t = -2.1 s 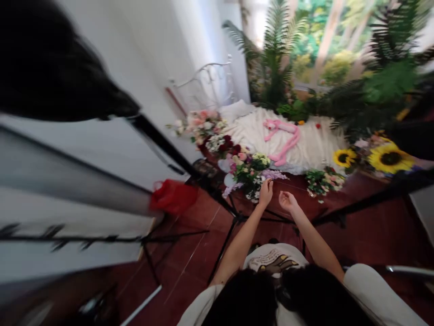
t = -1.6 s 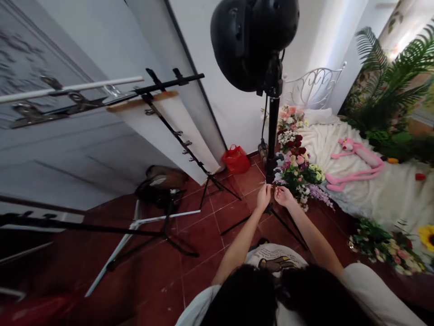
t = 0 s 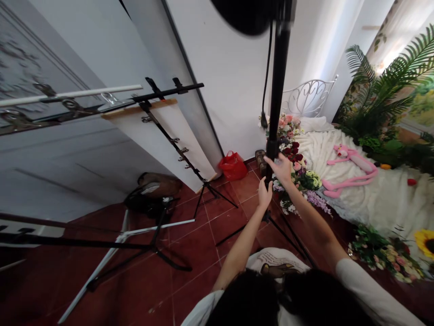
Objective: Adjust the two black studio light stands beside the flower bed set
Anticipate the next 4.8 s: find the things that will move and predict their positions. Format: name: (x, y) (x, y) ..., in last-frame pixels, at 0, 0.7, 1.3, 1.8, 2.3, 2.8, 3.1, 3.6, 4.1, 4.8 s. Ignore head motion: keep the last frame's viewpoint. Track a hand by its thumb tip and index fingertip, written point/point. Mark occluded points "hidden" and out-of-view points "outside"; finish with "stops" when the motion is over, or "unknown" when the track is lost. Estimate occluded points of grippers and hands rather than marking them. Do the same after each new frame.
black light stand with red-striped LED head: outside outside outside outside outside outside outside outside (433, 322) (413, 313)
black light stand with round dome lamp: (273, 148) (275, 131) (275, 131) (388, 274) stops
left hand: (271, 182)/(268, 177) (273, 174)/(272, 175) (273, 174)/(272, 176) (276, 200)/(271, 197) (371, 277)/(371, 276) outside/(421, 325) (417, 324)/(415, 320) outside/(422, 323) unknown
right hand: (267, 160)/(269, 157) (277, 173)/(275, 169) (273, 173)/(275, 173) (289, 198)/(288, 198) (359, 290)/(357, 287) outside outside outside (411, 313)/outside outside

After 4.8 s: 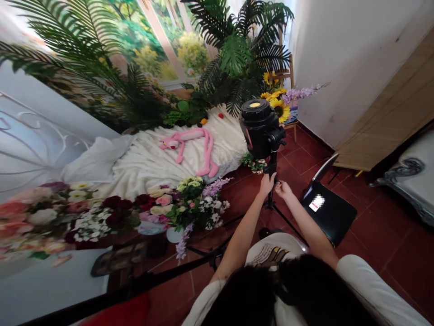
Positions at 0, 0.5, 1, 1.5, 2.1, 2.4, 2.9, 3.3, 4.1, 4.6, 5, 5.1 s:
black light stand with round dome lamp: (136, 288) (136, 288) (136, 288) hidden hidden hidden outside outside (62, 325) (71, 314) stops
left hand: (275, 173)/(275, 174) (249, 181)/(249, 177) (150, 263)/(164, 253) (115, 302)/(104, 306) (115, 297)/(106, 298) (116, 296)/(107, 297) (121, 295)/(102, 301) (118, 298)/(107, 296) (116, 297)/(108, 295) (185, 254)/(185, 254) (244, 184)/(244, 181) (249, 181)/(249, 178)
right hand: (278, 179)/(279, 180) (263, 189)/(263, 186) (181, 236)/(178, 236) (121, 276)/(127, 273) (131, 275)/(118, 282) outside outside/(79, 311) (109, 303)/(98, 293) (109, 285)/(108, 282) (203, 228)/(206, 233) (267, 191)/(262, 194) (269, 190)/(265, 192)

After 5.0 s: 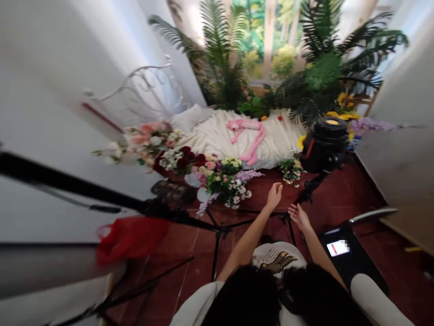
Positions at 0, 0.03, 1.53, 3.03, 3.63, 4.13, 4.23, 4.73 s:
black light stand with red-striped LED head: (312, 186) (312, 186) (335, 157) (337, 161) stops
left hand: (281, 186)/(281, 184) (286, 187)/(287, 184) (312, 191)/(312, 186) (241, 189)/(243, 186) (178, 232)/(179, 226) (176, 217)/(166, 214) stops
right hand: (297, 204)/(292, 205) (300, 205)/(295, 205) (332, 166)/(336, 162) (254, 194)/(254, 191) (185, 202)/(184, 204) (185, 203)/(182, 202) (187, 200)/(181, 201) (177, 211)/(173, 210)

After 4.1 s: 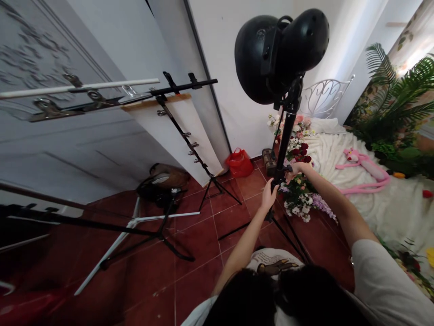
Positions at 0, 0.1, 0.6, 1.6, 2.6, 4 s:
black light stand with round dome lamp: (279, 172) (279, 172) (278, 172) (285, 148) (283, 149) (282, 162)
left hand: (278, 186)/(275, 178) (277, 186)/(274, 178) (277, 186)/(274, 179) (282, 165)/(282, 164) (283, 166)/(283, 165) (430, 325)/outside

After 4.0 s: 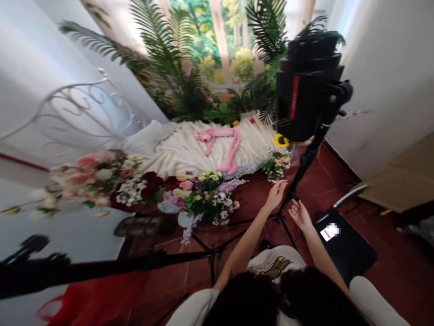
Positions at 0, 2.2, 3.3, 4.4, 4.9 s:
black light stand with red-striped LED head: (309, 156) (295, 184) stops
black light stand with round dome lamp: (68, 274) (68, 274) (68, 274) (54, 251) (45, 258)
right hand: (296, 201)/(292, 201) (300, 200)/(304, 198) (236, 212)/(233, 209) (155, 243)/(147, 244) (132, 250)/(122, 247)

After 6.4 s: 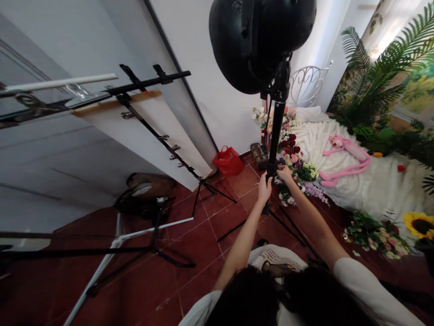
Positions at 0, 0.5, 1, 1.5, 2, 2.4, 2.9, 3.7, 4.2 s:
black light stand with red-striped LED head: (400, 294) (400, 294) (400, 294) (406, 291) (412, 294) outside outside outside outside
left hand: (271, 177)/(270, 172) (280, 202)/(278, 198) (362, 260)/(364, 259) (402, 300)/(403, 292) (393, 293)/(401, 291) (414, 309)/(411, 297) (422, 309)/(405, 302) (424, 313)/(406, 303) (353, 243)/(352, 242)
right hand: (273, 169)/(277, 167) (301, 205)/(300, 207) (363, 291)/(361, 286) (395, 305)/(399, 309) (405, 294)/(411, 297) outside outside (389, 307)/(397, 314) (356, 281)/(363, 282)

